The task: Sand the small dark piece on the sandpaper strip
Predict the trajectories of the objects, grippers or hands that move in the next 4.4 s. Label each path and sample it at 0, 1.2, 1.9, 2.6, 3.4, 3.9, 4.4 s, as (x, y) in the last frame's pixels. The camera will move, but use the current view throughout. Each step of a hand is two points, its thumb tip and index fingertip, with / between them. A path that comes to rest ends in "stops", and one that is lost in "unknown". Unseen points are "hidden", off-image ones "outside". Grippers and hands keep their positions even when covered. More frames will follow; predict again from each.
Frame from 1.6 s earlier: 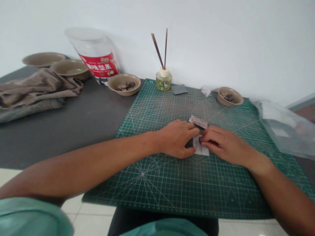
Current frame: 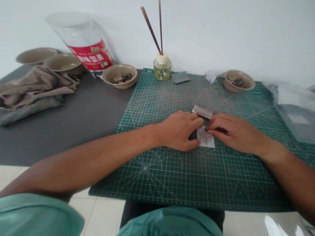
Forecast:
small dark piece: (207, 128) (206, 130) (201, 132) (203, 138) (202, 136) (207, 130) (205, 140)

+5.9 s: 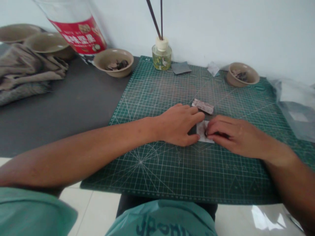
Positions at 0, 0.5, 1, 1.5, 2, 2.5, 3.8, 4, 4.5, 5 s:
small dark piece: (206, 132) (199, 133) (205, 124) (205, 127) (201, 133) (202, 124) (209, 128) (201, 127) (206, 125) (205, 132)
right hand: (207, 134)/(207, 137) (205, 135)/(205, 138) (208, 129)/(206, 132) (207, 131)/(205, 133) (205, 133)/(203, 136) (206, 129)/(205, 131) (208, 132)/(206, 134) stops

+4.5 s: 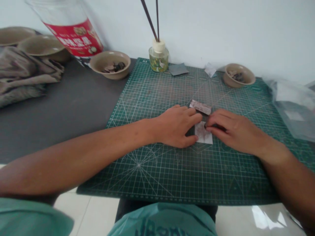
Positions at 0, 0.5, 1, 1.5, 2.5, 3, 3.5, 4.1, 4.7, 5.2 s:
small dark piece: (205, 126) (204, 133) (201, 127) (205, 125) (201, 131) (207, 123) (207, 132) (201, 128) (209, 134) (201, 137)
right hand: (206, 131)/(206, 133) (208, 133)/(205, 135) (206, 133)/(206, 136) (207, 132)/(207, 135) (207, 135)/(206, 139) (208, 130)/(207, 132) (208, 135)/(208, 137) (206, 133)/(205, 135) (209, 134)/(209, 137) (207, 137)/(206, 140)

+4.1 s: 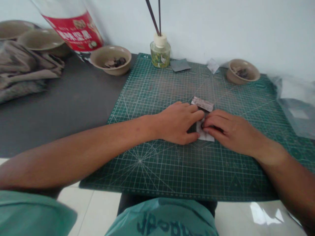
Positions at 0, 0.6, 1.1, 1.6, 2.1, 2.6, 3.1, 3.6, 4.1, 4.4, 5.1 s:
small dark piece: (202, 126) (210, 131) (203, 134) (204, 123) (208, 128) (202, 133) (204, 123) (205, 135) (203, 124) (203, 133) (202, 134)

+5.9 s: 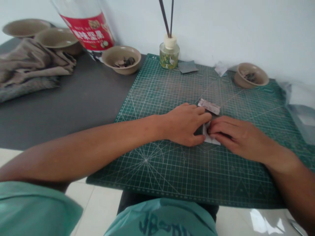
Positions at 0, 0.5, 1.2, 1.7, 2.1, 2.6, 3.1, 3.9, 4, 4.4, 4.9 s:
small dark piece: (208, 131) (215, 124) (210, 140) (212, 134) (211, 126) (210, 131) (209, 129) (213, 125) (215, 134) (211, 138) (209, 126)
right hand: (217, 135)/(213, 138) (217, 131)/(214, 134) (215, 144)/(213, 148) (216, 138)/(213, 142) (215, 131)/(211, 133) (214, 134)/(211, 137) (215, 133)/(212, 137) (216, 131)/(214, 134) (216, 135)/(215, 139) (214, 137)/(213, 142) (213, 131)/(212, 135)

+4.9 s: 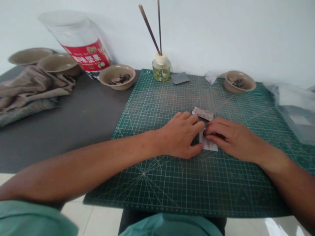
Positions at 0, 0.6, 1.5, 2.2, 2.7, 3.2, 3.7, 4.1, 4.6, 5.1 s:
small dark piece: (205, 133) (206, 145) (210, 131) (211, 135) (204, 146) (206, 134) (211, 133) (211, 132) (205, 138) (211, 137)

